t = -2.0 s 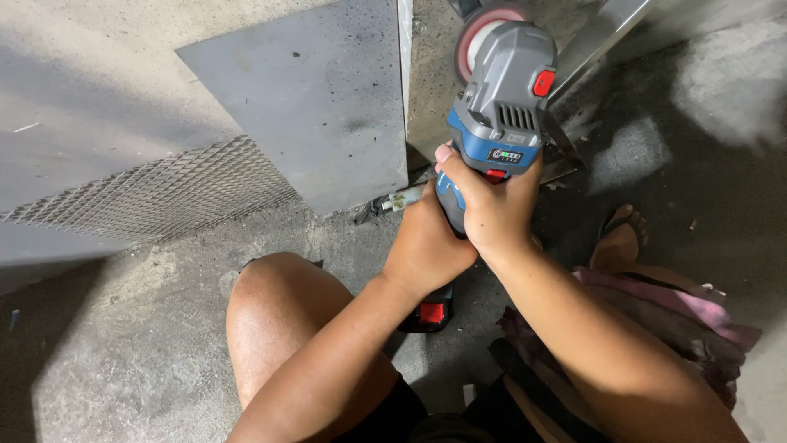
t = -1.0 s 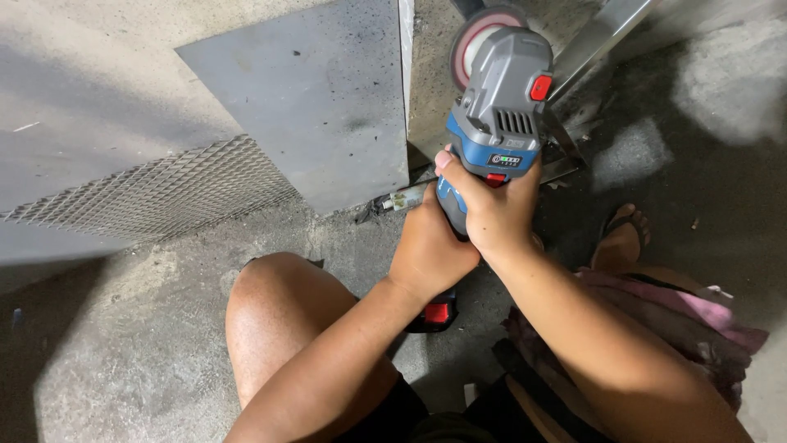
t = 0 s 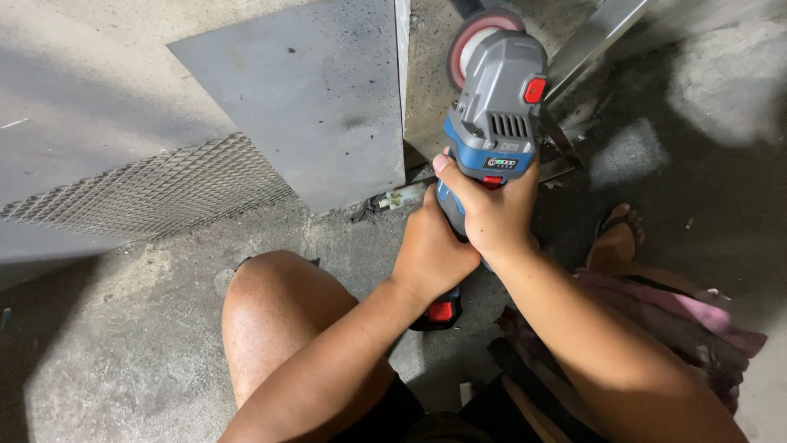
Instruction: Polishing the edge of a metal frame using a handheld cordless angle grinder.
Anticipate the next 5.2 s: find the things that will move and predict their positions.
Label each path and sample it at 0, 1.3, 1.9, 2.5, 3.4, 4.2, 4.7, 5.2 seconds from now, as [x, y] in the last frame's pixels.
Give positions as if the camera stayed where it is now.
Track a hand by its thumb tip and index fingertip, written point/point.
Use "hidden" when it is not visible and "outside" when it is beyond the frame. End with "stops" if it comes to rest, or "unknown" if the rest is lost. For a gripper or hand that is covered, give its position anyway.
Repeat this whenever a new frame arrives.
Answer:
blue and gray cordless angle grinder: [487, 148] [482, 149] [488, 142] [484, 139] [501, 125] [484, 112] [496, 127] [486, 120]
left hand: [480, 235]/[447, 190] [480, 233]/[446, 188] [485, 229]/[448, 184] [488, 224]/[442, 177] [481, 230]/[443, 173] [485, 228]/[466, 186] [490, 224]/[470, 201] [487, 213]/[467, 196]
right hand: [430, 158]/[468, 132] [427, 158]/[451, 138] [430, 151]/[456, 131] [426, 149]/[456, 127] [444, 128]/[482, 109] [427, 127]/[448, 97] [432, 139]/[468, 107] [417, 135]/[448, 105]

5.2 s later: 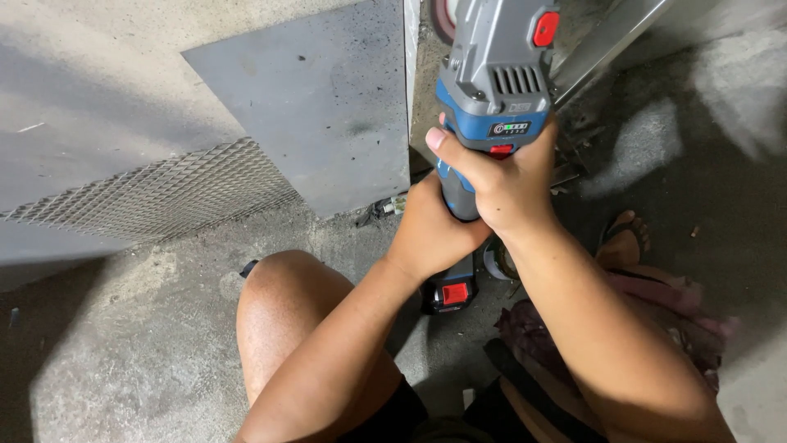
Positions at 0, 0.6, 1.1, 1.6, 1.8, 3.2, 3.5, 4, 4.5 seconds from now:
blue and gray cordless angle grinder: [491, 118] [491, 129] [495, 137] [498, 140] [493, 133] [493, 146] [502, 149] [502, 135] [497, 131]
left hand: [492, 212]/[472, 195] [497, 223]/[476, 203] [503, 232]/[478, 208] [507, 233]/[483, 212] [505, 228]/[481, 209] [504, 235]/[482, 215] [506, 236]/[485, 218] [504, 231]/[480, 208] [489, 229]/[472, 206]
right hand: [423, 133]/[454, 103] [429, 145]/[454, 116] [437, 150]/[461, 133] [440, 155]/[465, 144] [434, 147]/[457, 128] [441, 159]/[466, 139] [449, 160]/[473, 142] [442, 146]/[467, 127] [432, 143]/[463, 116]

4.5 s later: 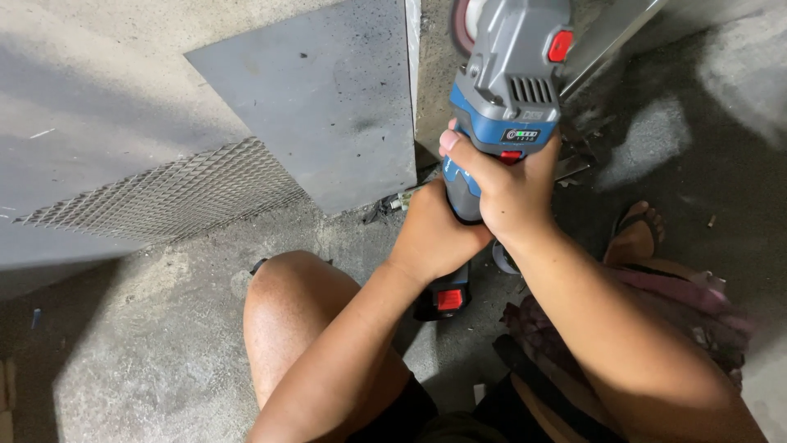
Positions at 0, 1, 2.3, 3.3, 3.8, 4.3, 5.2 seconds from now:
blue and gray cordless angle grinder: [500, 123] [485, 134] [487, 138] [507, 141] [494, 133] [508, 143] [497, 134]
left hand: [492, 224]/[476, 201] [490, 228]/[469, 209] [502, 228]/[481, 209] [521, 220]/[493, 205] [521, 221]/[494, 207] [515, 222]/[492, 206] [508, 218]/[483, 200]
right hand: [434, 136]/[465, 109] [424, 147]/[456, 124] [430, 152]/[457, 131] [454, 152]/[476, 131] [440, 150]/[468, 117] [453, 152]/[479, 131] [435, 149]/[463, 118]

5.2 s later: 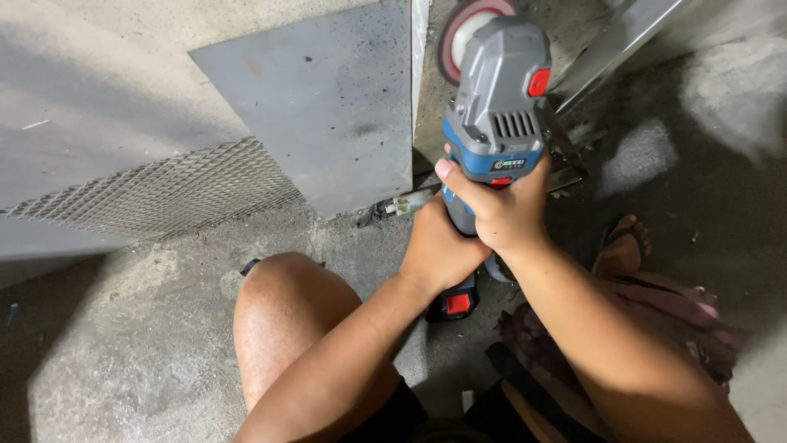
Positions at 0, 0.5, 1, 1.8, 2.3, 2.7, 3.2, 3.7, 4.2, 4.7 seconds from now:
blue and gray cordless angle grinder: [492, 149] [497, 151] [495, 152] [488, 130] [488, 141] [487, 129] [484, 139] [478, 143] [511, 127] [491, 134]
left hand: [501, 230]/[478, 212] [497, 238]/[475, 216] [495, 241]/[474, 217] [499, 221]/[476, 201] [496, 234]/[475, 214] [498, 224]/[474, 202] [502, 227]/[481, 212] [508, 230]/[483, 212] [539, 215]/[510, 197] [544, 202]/[518, 192]
right hand: [432, 163]/[459, 133] [440, 160]/[465, 140] [436, 161]/[461, 141] [430, 147]/[459, 113] [431, 154]/[457, 126] [429, 144]/[456, 115] [426, 154]/[453, 125] [426, 162]/[452, 130] [458, 149]/[483, 113] [445, 156]/[494, 84]

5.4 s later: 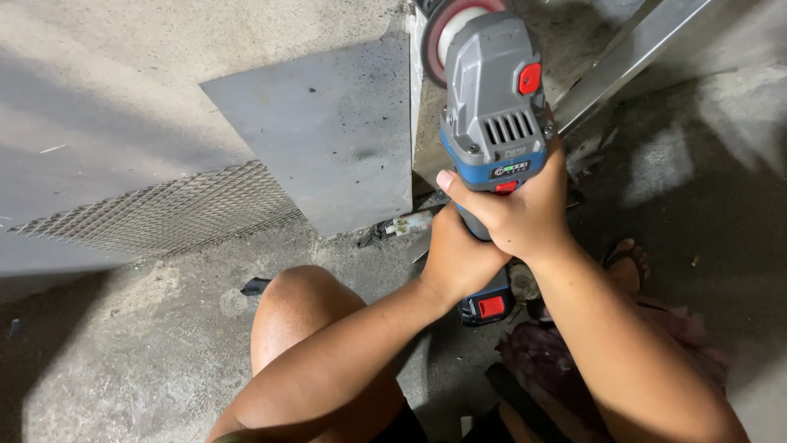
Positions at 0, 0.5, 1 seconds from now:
blue and gray cordless angle grinder: [492, 156] [494, 166] [495, 173]
left hand: [524, 221]/[504, 208] [523, 233]/[503, 228] [523, 240]/[504, 235]
right hand: [447, 176]/[477, 118] [452, 186]/[474, 143] [453, 191]/[474, 159]

